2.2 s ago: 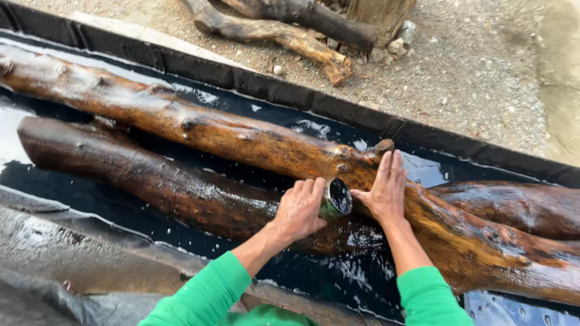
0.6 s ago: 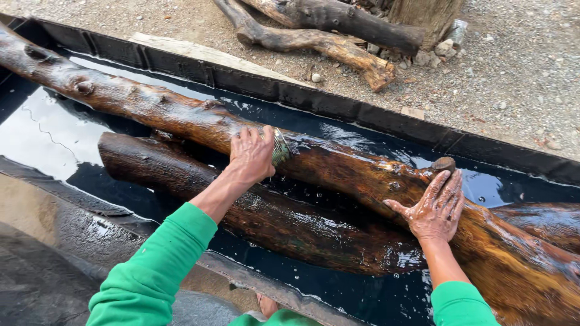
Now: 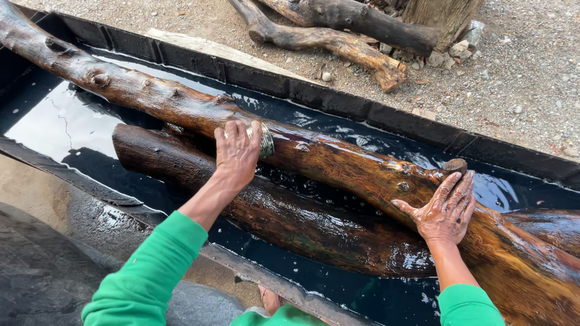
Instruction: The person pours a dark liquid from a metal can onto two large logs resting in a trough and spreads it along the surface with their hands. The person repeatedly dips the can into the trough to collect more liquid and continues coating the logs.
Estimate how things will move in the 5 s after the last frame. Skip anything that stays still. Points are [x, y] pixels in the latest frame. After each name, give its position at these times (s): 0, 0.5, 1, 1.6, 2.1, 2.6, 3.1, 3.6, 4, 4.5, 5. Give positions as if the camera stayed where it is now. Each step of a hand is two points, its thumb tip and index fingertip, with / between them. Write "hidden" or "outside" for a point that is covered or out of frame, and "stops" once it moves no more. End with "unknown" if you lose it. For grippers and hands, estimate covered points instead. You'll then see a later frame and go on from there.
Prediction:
ribbed metal can: [262, 141] [376, 273] [430, 315] [442, 318] [420, 285] [385, 196] [408, 200] [360, 183] [391, 194] stops
left hand: [247, 154]/[252, 119] [361, 296]/[369, 250] [412, 313]/[418, 290] [427, 321]/[439, 295] [407, 311]/[407, 266] [366, 211]/[374, 177] [389, 217]/[395, 174] [347, 203]/[349, 165] [373, 213]/[380, 168] [369, 209]/[381, 166] [373, 211]/[382, 168]
right hand: [396, 204]/[458, 173] [399, 206]/[453, 170] [435, 243]/[474, 200] [434, 242]/[472, 199] [435, 242]/[476, 200] [411, 219]/[464, 192] [422, 228]/[432, 202] [421, 228]/[432, 200] [421, 227]/[434, 198] [414, 227]/[432, 198] [375, 217]/[396, 196]

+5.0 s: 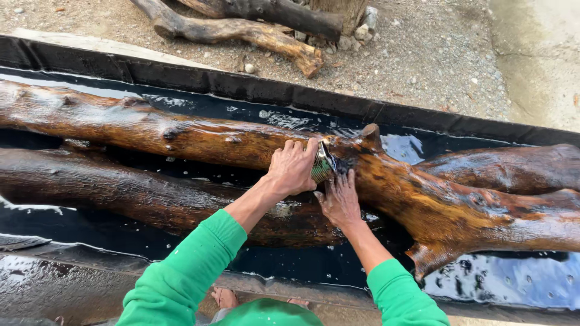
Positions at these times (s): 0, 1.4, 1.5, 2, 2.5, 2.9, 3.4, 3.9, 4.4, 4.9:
ribbed metal can: [323, 164] [171, 130] [164, 128] [139, 182] [48, 226] outside [16, 192] [37, 201] [42, 201] outside
left hand: [312, 185]/[311, 144] [178, 143]/[182, 108] [172, 140]/[175, 106] [150, 210]/[109, 159] [61, 252]/[11, 214] outside outside/[19, 174] [30, 218]/[46, 180] [35, 213]/[32, 209] outside
right hand: [316, 192]/[330, 169] [243, 172]/[252, 128] [244, 171]/[253, 128] [255, 172]/[258, 128] [253, 173]/[258, 130] [251, 171]/[265, 128] [224, 186]/[248, 175] [207, 198]/[232, 188] stops

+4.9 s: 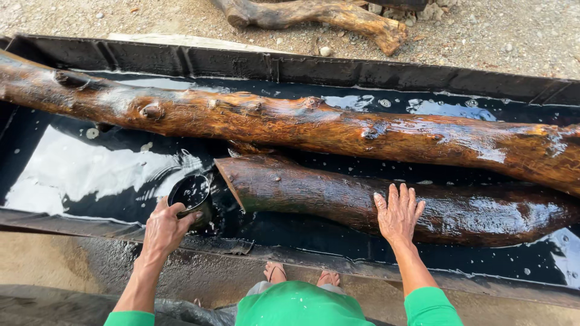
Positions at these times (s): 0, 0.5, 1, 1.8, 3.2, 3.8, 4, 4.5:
ribbed metal can: [191, 199] [205, 209] [211, 210] [205, 204] [260, 232] [295, 231] [306, 233] [336, 237]
left hand: [199, 215]/[185, 214] [207, 232]/[185, 227] [217, 227]/[193, 222] [211, 218]/[184, 213] [265, 242]/[240, 230] [302, 242]/[275, 229] [313, 245]/[289, 227] [346, 244]/[325, 224]
right hand: [377, 195]/[393, 184] [296, 196]/[311, 167] [252, 211]/[260, 162] [240, 206]/[248, 159] [289, 206]/[294, 172] [319, 217]/[324, 181] [326, 217]/[333, 181] [354, 223]/[362, 189]

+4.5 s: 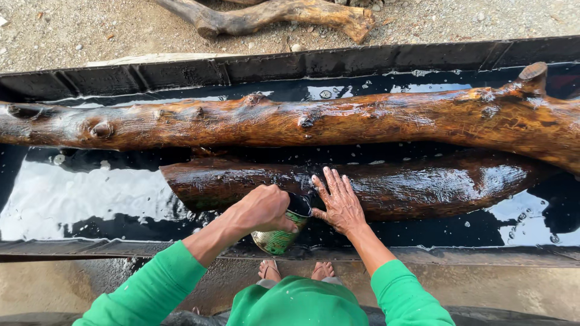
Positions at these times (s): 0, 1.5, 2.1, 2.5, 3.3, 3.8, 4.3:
ribbed metal can: [284, 225] [329, 225] [289, 209] [124, 206] [185, 200] [179, 198] [167, 201]
left hand: [293, 232]/[273, 215] [332, 206]/[319, 214] [256, 204]/[271, 204] [102, 231]/[124, 225] [172, 193]/[177, 211] [179, 199]/[172, 208] [173, 210]/[170, 211]
right hand: [313, 211]/[315, 177] [342, 201]/[341, 176] [336, 217]/[341, 178] [334, 223]/[344, 178] [296, 216]/[319, 175] [300, 216]/[323, 173] [302, 208]/[323, 176]

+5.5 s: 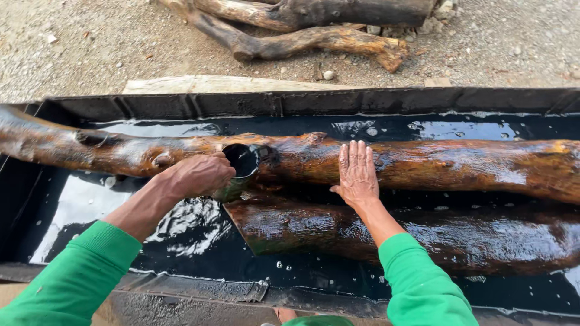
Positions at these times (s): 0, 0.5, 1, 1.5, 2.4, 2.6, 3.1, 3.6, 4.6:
ribbed metal can: [237, 171] [261, 175] [298, 175] [267, 168] [284, 187] [267, 190] [274, 192] [263, 194] [215, 231]
left hand: [227, 181]/[220, 180] [251, 182]/[241, 182] [285, 173]/[276, 178] [258, 168]/[252, 171] [288, 179]/[280, 180] [274, 177]/[269, 178] [287, 178]/[281, 178] [279, 180]/[269, 177] [240, 217]/[220, 212]
right hand: [330, 190]/[345, 144] [332, 190]/[345, 146] [332, 188]/[345, 145] [329, 188]/[344, 146] [327, 188]/[345, 145] [328, 187]/[345, 145] [328, 187]/[344, 146] [329, 187]/[345, 145] [301, 196]/[316, 168]

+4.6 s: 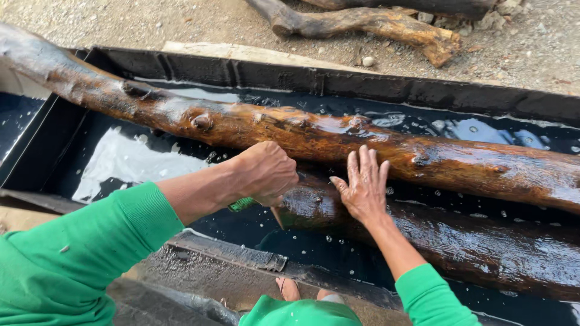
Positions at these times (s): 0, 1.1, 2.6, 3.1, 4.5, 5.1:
ribbed metal can: [248, 197] [230, 200] [220, 223] [234, 224] [264, 225] [262, 225]
left hand: [273, 189]/[256, 180] [238, 182]/[215, 189] [222, 232]/[204, 234] [237, 228]/[219, 226] [263, 227]/[252, 222] [264, 225]/[255, 221]
right hand: [333, 178]/[353, 153] [321, 180]/[321, 177] [284, 159]/[272, 170] [279, 150]/[265, 168] [274, 166]/[264, 171] [274, 163]/[264, 172]

